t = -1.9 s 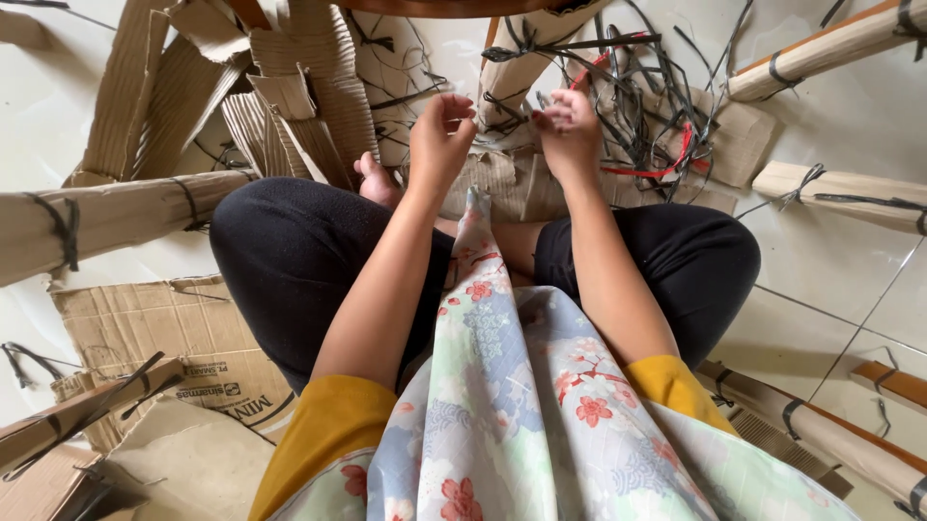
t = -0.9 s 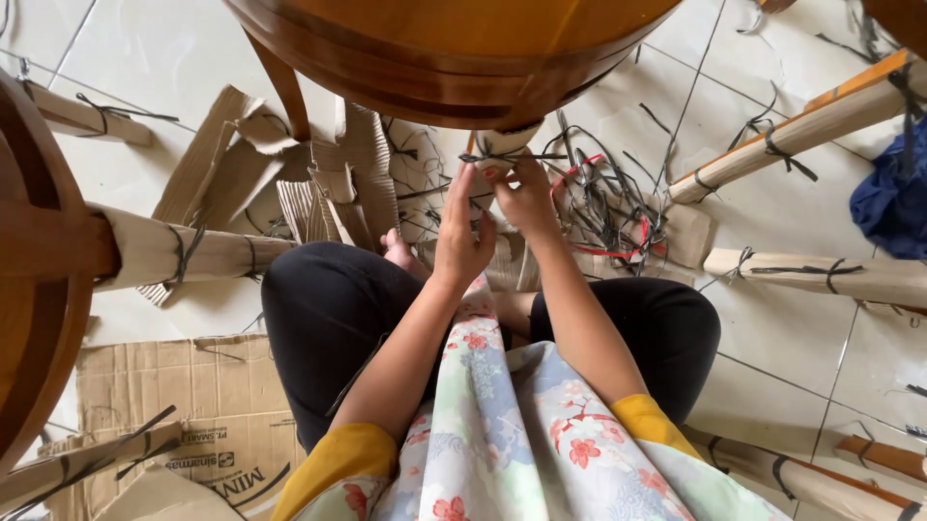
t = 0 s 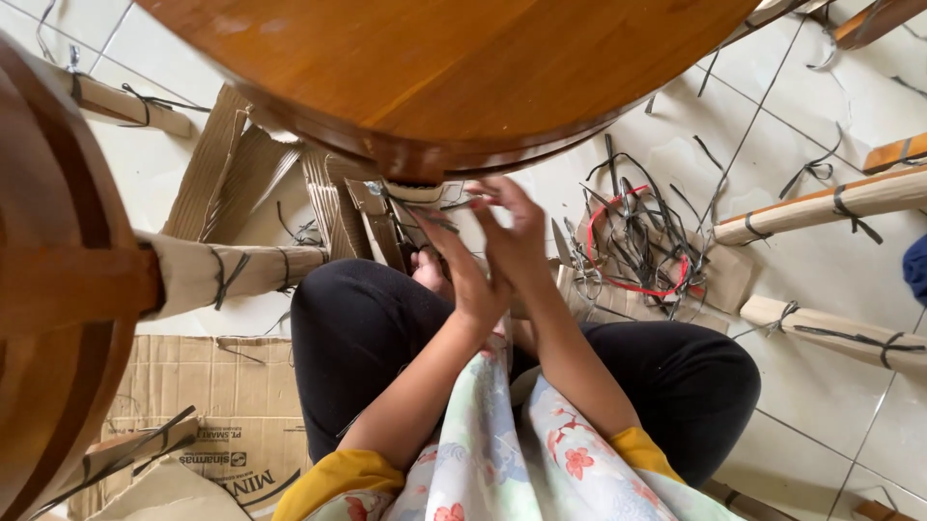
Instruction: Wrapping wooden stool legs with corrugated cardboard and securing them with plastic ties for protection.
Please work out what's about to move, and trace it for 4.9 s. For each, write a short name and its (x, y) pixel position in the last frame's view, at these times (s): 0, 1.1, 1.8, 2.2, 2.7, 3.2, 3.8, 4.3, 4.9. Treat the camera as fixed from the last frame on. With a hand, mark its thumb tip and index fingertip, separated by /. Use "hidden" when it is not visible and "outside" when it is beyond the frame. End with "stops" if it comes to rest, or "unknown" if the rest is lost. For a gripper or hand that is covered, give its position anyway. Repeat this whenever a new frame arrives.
round wooden stool: (449, 80) (371, 43) (426, 66) (501, 71) (496, 59) (456, 88) (527, 101) (543, 106) (523, 97)
left hand: (486, 237)/(446, 214) (479, 225)/(406, 204) (467, 236)/(411, 214) (462, 230)/(414, 196) (479, 233)/(402, 197) (463, 252)/(404, 218) (400, 211)/(368, 176) (397, 169)/(371, 130) (509, 236)/(516, 182)
right hand: (470, 199)/(474, 175) (625, 55)/(626, 19) (685, 92)/(656, 109) (674, 165)/(662, 165) (665, 178)/(712, 152) (598, 166)/(633, 141) (572, 183)/(622, 158) (585, 215)/(617, 197) (556, 204)/(580, 188)

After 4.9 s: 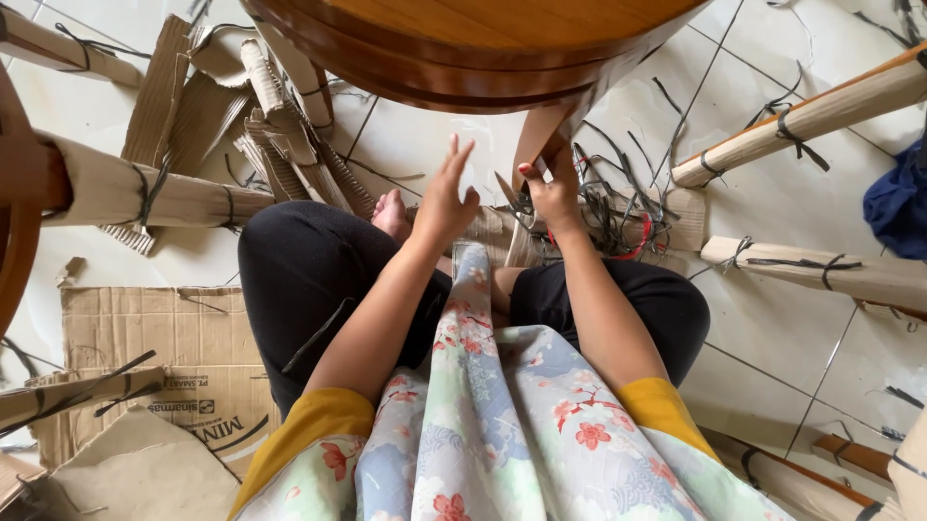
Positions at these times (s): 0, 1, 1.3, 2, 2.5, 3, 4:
round wooden stool: (478, 51) (445, 38) stops
brown cardboard wrapping piece: (530, 243) (530, 243) (556, 227) (600, 178) (572, 144) (543, 120) (518, 132)
metal scissors: (519, 207) (519, 207) (519, 207) (519, 207) (519, 207) (519, 207) (554, 248)
left hand: (468, 195)/(472, 139) (484, 211)/(486, 193) (523, 255)/(526, 243) (521, 177)/(513, 153) (505, 187)/(506, 169) (494, 169)/(492, 156) (489, 167)/(480, 161)
right hand: (513, 160)/(537, 144) (600, 217)/(597, 203) (546, 217)/(533, 207) (567, 192)/(569, 176) (577, 160)/(583, 151) (540, 151)/(559, 129) (528, 250)/(539, 235)

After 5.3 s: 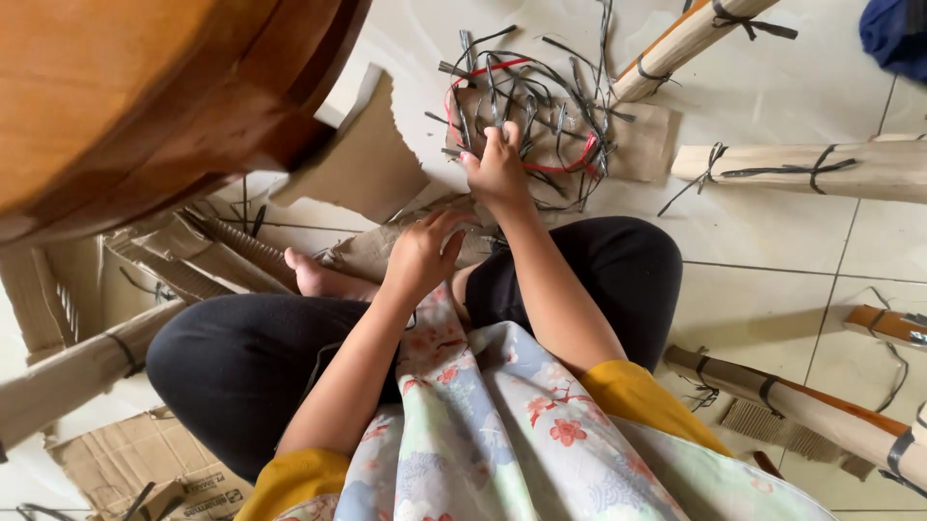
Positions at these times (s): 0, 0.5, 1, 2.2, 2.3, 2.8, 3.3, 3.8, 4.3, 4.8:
brown cardboard wrapping piece: (362, 156) (362, 156) (362, 156) (372, 190) (364, 193) (354, 190) (349, 198) (315, 217) (342, 174) (335, 164)
black plastic tie: (500, 123) (495, 123) (529, 168) (433, 224) (425, 224) (238, 201) (283, 225) (241, 217) (344, 226) (370, 169)
left hand: (464, 237)/(472, 217) (461, 260)/(420, 277) (440, 322)/(457, 301) (270, 204)/(292, 160) (257, 182)/(294, 133) (250, 206)/(225, 191) (310, 222)/(276, 218) (224, 229)/(213, 221) (343, 264)/(332, 261) (356, 236)/(343, 194)
right hand: (466, 157)/(487, 136) (495, 132)/(492, 118) (540, 169)/(522, 156) (384, 165)/(364, 137) (372, 158)/(345, 134) (378, 141)/(361, 70) (385, 166)/(393, 173) (301, 194)/(351, 191) (344, 201)/(359, 194) (419, 163)/(403, 166)

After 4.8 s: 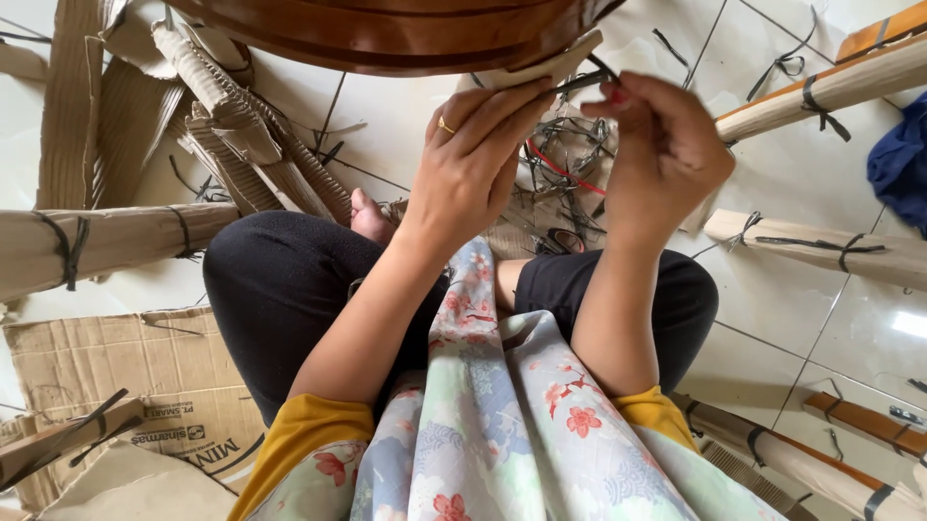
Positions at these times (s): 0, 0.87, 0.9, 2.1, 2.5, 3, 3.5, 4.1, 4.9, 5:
brown cardboard wrapping piece: (536, 75) (538, 85) (538, 85) (553, 85) (553, 86) (522, 104) stops
black plastic tie: (582, 81) (566, 121) (558, 122) (496, 125) (515, 112) (525, 106) (521, 136) (477, 104) (516, 102) (515, 101)
left hand: (520, 144)/(546, 96) (553, 150)/(565, 122) (551, 143)/(565, 120) (533, 114)/(533, 109) (523, 105)/(517, 83) (520, 153)/(526, 139) (484, 153)/(485, 152) (457, 114)/(472, 90) (440, 110)/(427, 90) (434, 102)/(433, 100)
right hand: (622, 90)/(629, 79) (561, 157)/(571, 134) (594, 140)/(599, 121) (561, 138)/(547, 134) (547, 129)/(534, 119) (578, 150)/(549, 132) (584, 146)/(559, 123) (511, 167)/(512, 170) (578, 99)/(581, 105) (571, 99)/(576, 106)

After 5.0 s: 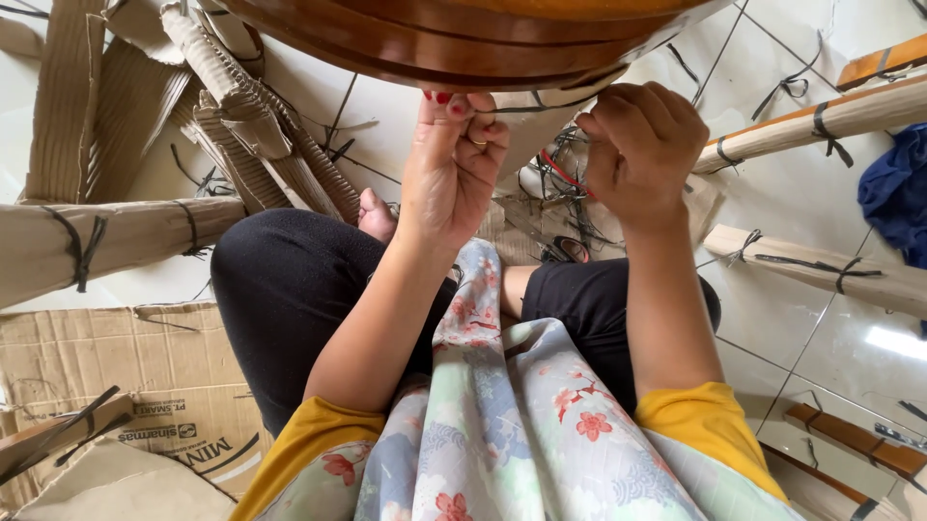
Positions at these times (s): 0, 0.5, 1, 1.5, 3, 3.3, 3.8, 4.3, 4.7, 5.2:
brown cardboard wrapping piece: (543, 119) (543, 119) (560, 98) (570, 94) (521, 130) stops
black plastic tie: (536, 107) (519, 103) (554, 118) (577, 133) (533, 118) (527, 110) (538, 118) (535, 125) (542, 126) (547, 112)
left hand: (455, 103)/(454, 101) (532, 121)/(521, 118) (535, 116)/(543, 112) (548, 140)/(556, 114) (524, 125)/(509, 127) (520, 123)/(489, 113) (526, 141)/(481, 67) (534, 147)/(457, 153) (508, 141)/(453, 153) (502, 117)/(448, 114)
right hand: (590, 109)/(596, 116) (567, 98)/(577, 104) (577, 114)/(589, 127) (509, 180)/(530, 185) (548, 117)/(547, 116) (551, 119)/(552, 118) (539, 137)/(546, 130) (540, 138)/(545, 125) (580, 135)/(577, 133) (608, 88)/(607, 84)

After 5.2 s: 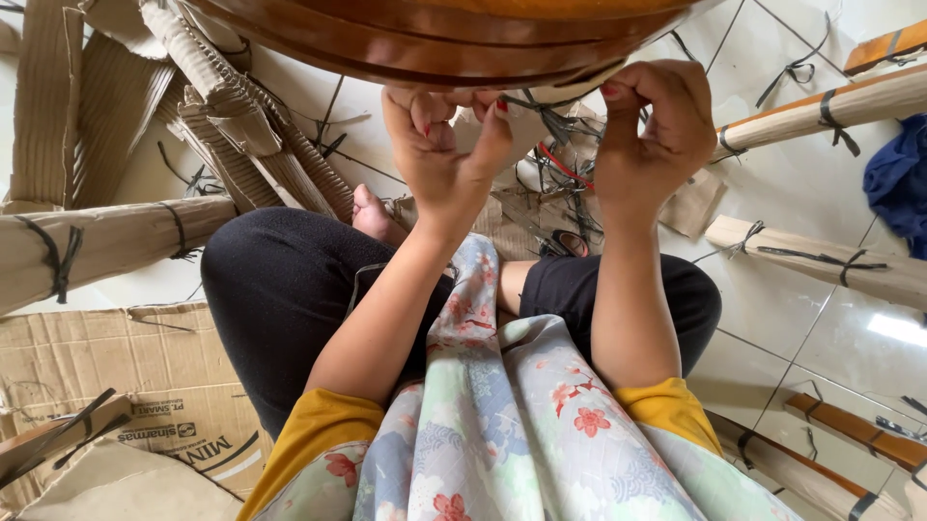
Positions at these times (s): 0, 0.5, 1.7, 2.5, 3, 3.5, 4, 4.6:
black plastic tie: (547, 110) (580, 114) stops
black plastic tie: hidden hidden (625, 140) (576, 149) (558, 150) (553, 168) (541, 159) (516, 156)
left hand: (500, 117)/(443, 114) (596, 410)/(651, 342) (674, 436)/(674, 485) (499, 144)/(470, 106) (500, 132)/(477, 112) (505, 129)/(499, 111) (497, 131)/(486, 134) (494, 128)/(493, 135)
right hand: (612, 85)/(611, 82) (597, 207)/(600, 195) (624, 139)/(625, 138) (576, 136)/(572, 160) (576, 118)/(562, 112) (572, 125)/(560, 126) (566, 129)/(557, 133) (541, 138)/(539, 147)

